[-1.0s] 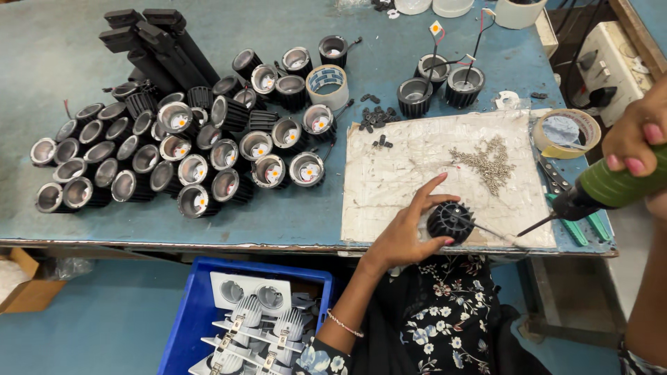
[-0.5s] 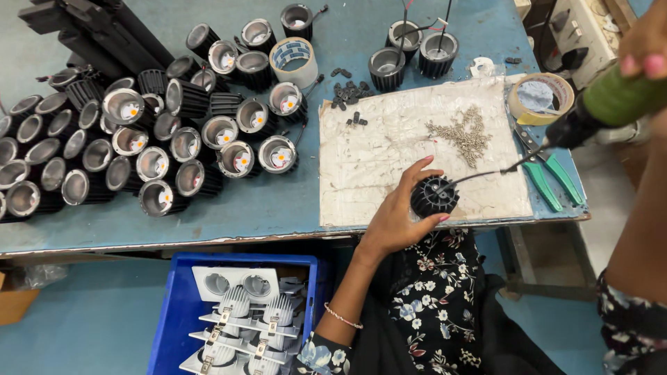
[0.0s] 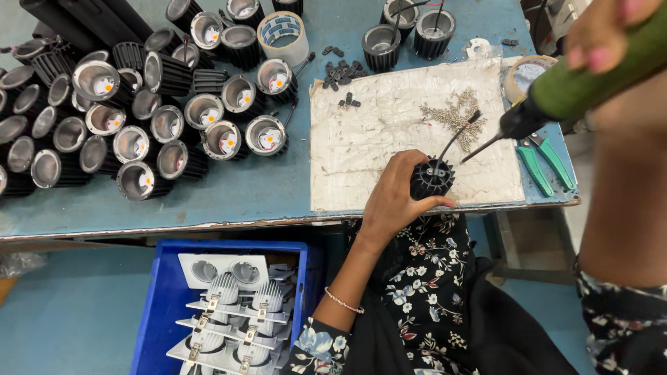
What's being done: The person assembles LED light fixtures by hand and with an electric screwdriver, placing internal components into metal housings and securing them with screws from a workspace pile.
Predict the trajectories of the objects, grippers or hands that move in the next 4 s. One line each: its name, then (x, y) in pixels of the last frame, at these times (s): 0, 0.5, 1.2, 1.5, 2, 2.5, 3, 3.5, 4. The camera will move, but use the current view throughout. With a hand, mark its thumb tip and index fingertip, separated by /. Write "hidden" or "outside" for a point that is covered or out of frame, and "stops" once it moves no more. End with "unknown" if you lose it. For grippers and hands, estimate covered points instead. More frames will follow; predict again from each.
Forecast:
green electric screwdriver: (584, 83) (573, 90) (552, 99) (553, 99) (554, 94) (564, 91) (572, 88) (568, 82) (549, 82)
left hand: (452, 204)/(425, 158) (439, 191)/(436, 163) (441, 187)/(442, 170) (437, 181)/(437, 172) (443, 182)/(433, 177) (443, 181)/(436, 176) (447, 181)/(441, 178) (440, 198)/(430, 161) (442, 202)/(435, 171)
right hand: (643, 61)/(577, 65) (627, 89)/(558, 72) (640, 103)/(563, 57) (654, 107)/(570, 49) outside/(575, 36) outside/(591, 30) outside/(593, 35) outside/(578, 32) (659, 96)/(553, 39)

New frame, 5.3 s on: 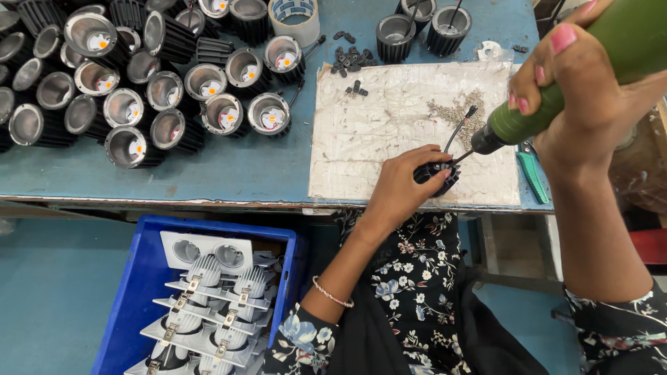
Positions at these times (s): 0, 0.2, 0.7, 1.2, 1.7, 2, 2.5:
right hand: (565, 41)/(569, 36) (568, 40)/(571, 37) (567, 37)/(571, 35) (594, 33)/(580, 71) (600, 38)/(582, 90) (589, 44)/(580, 72) (588, 49)/(577, 85)

